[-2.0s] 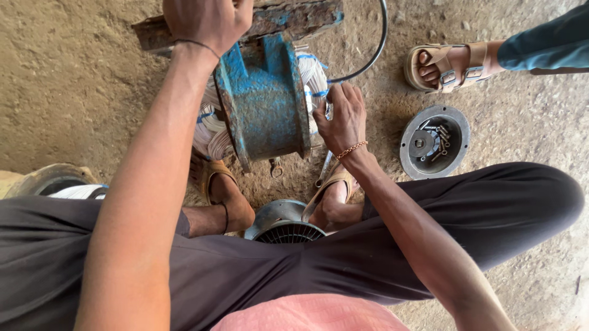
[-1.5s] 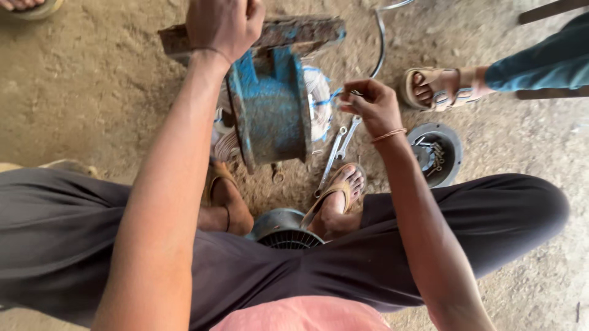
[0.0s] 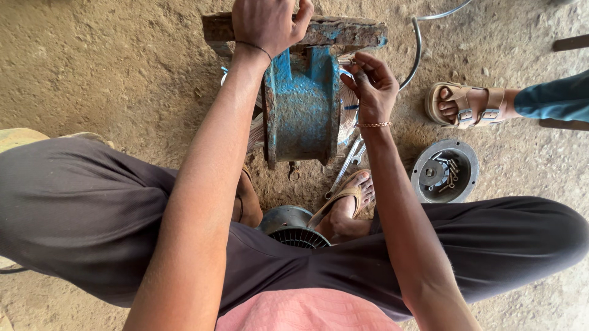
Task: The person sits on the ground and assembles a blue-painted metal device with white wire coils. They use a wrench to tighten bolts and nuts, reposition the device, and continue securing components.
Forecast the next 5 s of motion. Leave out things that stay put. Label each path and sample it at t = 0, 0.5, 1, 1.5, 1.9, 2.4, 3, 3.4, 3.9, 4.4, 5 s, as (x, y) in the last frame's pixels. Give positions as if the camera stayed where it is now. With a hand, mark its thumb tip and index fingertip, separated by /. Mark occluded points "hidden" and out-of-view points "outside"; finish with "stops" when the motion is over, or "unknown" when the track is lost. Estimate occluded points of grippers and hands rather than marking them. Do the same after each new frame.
blue motor housing with white wire coils: hidden hidden (290, 111) (280, 109) (258, 105) (240, 105) (266, 110) (289, 109) (299, 110) stops
right hand: (356, 68)/(358, 57) (353, 66)/(353, 54) (345, 56)/(338, 70) (343, 51)/(324, 76) (374, 64)/(356, 69) (379, 81)/(364, 78) (360, 83)/(352, 72) (346, 85)/(332, 70) (352, 84)/(348, 60) (351, 76)/(348, 58) (376, 54)/(373, 46)

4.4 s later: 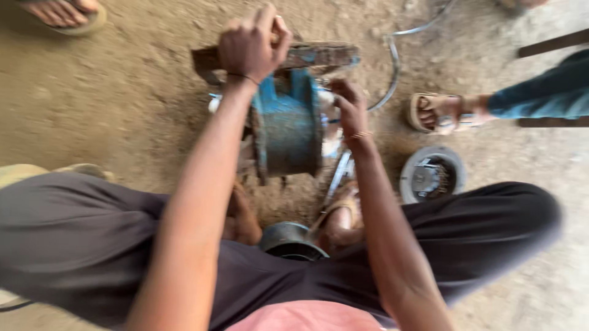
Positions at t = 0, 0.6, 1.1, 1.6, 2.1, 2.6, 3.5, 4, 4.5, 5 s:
blue motor housing with white wire coils: (287, 127) (288, 127) (277, 118) (276, 120) (277, 119) (278, 121) (278, 120) (278, 119) (280, 119) (278, 124)
left hand: (285, 15)/(278, 21) (344, 77)/(340, 66) (316, 96)/(312, 70) (316, 89)/(312, 74) (316, 91)/(312, 75) (316, 89)/(311, 78) (316, 86)/(315, 73) (317, 89)/(314, 77) (315, 85)/(313, 77) (319, 82)/(318, 75)
right hand: (332, 93)/(327, 78) (350, 71)/(346, 65) (324, 83)/(326, 71) (328, 70)/(325, 78) (337, 92)/(324, 85) (334, 94)/(324, 81) (335, 94)/(326, 78) (330, 84)/(325, 70) (333, 84)/(329, 77) (396, 110)/(369, 111)

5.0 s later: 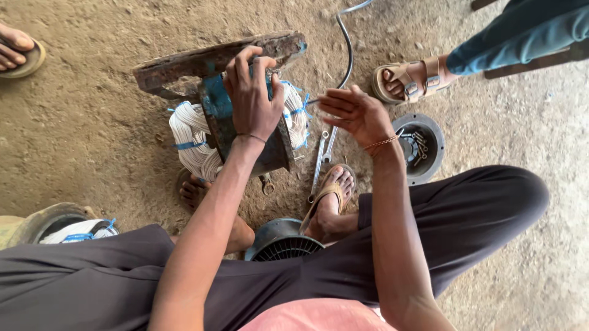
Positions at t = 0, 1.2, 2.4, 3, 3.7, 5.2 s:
open-ended steel wrench: (330, 145) (376, 82) (267, 65) (271, 44) (254, 49) (268, 67)
long steel ring spanner: (318, 166) hidden (318, 162) (320, 136) (323, 143) (302, 105)
left hand: (274, 74)/(271, 67) (352, 125)/(337, 107) (248, 34)/(264, 48) (276, 30)/(275, 20) (255, 47)/(257, 35) (272, 71)/(275, 63)
right hand: (356, 86)/(330, 92) (369, 89)/(372, 85) (309, 161)/(320, 157) (322, 152)/(323, 143) (309, 165)/(320, 147) (306, 135)/(304, 108)

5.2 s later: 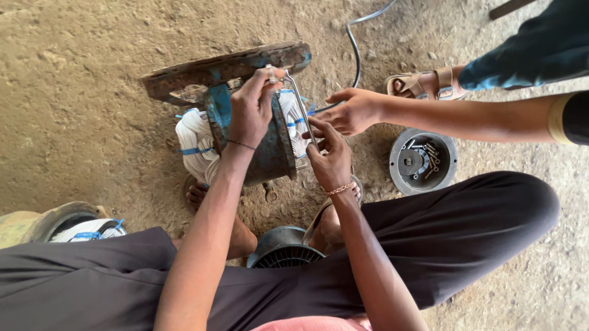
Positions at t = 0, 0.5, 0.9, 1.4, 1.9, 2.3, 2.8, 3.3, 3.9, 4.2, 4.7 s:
open-ended steel wrench: (273, 77) (277, 74) (279, 73) (283, 74) (276, 73) (279, 73) (278, 69) (272, 62) (263, 59) (261, 61) (331, 76)
long steel ring spanner: (305, 115) (311, 119) (312, 116) (404, 86) (335, 121) (306, 109) (312, 116) (319, 106) (316, 114) (326, 112) (351, 152)
left hand: (277, 81)/(280, 73) (277, 80)/(279, 68) (277, 82)/(280, 69) (283, 81)/(282, 69) (277, 80)/(280, 71) (279, 80)/(281, 69) (281, 78)/(284, 69) (278, 68)/(278, 65) (266, 64)/(270, 59) (266, 62)/(270, 58) (336, 88)/(339, 80)
right hand: (311, 144)/(310, 117) (316, 147)/(315, 121) (316, 149)/(315, 122) (366, 125)/(380, 98) (329, 129)/(325, 118) (305, 121)/(305, 102) (317, 139)/(319, 120) (319, 116)/(319, 108) (323, 136)/(322, 118) (333, 135)/(334, 118) (348, 134)/(364, 109)

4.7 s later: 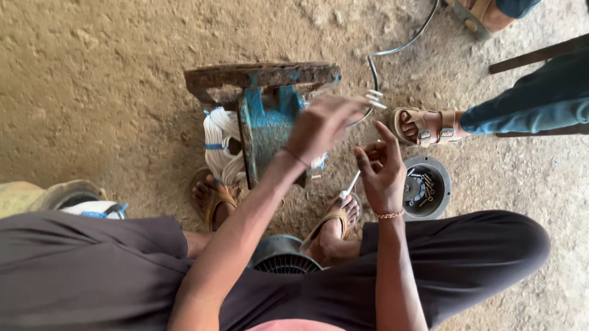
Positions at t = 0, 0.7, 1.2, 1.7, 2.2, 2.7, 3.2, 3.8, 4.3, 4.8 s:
blue motor housing with white wire coils: (271, 136) (279, 138) (283, 139) stops
open-ended steel wrench: (357, 100) (333, 127) (333, 117) (337, 105) (343, 97) (363, 60) (332, 120) (335, 96) (363, 72) (330, 123)
left hand: (360, 112)/(364, 105) (287, 41)/(278, 47) (293, 43)/(284, 57) stops
right hand: (361, 155)/(378, 135) (333, 125)/(332, 118) (332, 115)/(332, 108) (336, 92)/(333, 103) (352, 82)/(342, 91) (387, 41)/(368, 50) (337, 124)/(334, 115) (337, 76)/(336, 95) (381, 29)/(374, 48) (334, 129)/(335, 126)

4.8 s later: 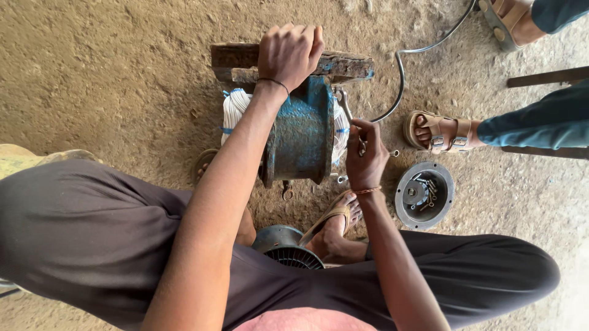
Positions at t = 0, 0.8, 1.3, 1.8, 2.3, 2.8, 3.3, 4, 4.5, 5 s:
open-ended steel wrench: (351, 120) (342, 113) (364, 83) (361, 57) (390, 103) (363, 109) (363, 62) (354, 116) (347, 121) (347, 117)
right hand: (354, 126)/(356, 123) (344, 127)/(344, 126) (400, 34)/(400, 33) (362, 43)/(367, 47) (391, 102)/(388, 100) (367, 104)/(365, 105) (367, 43)/(361, 61) (355, 118)/(354, 115) (344, 127)/(346, 115) (342, 121)/(350, 102)

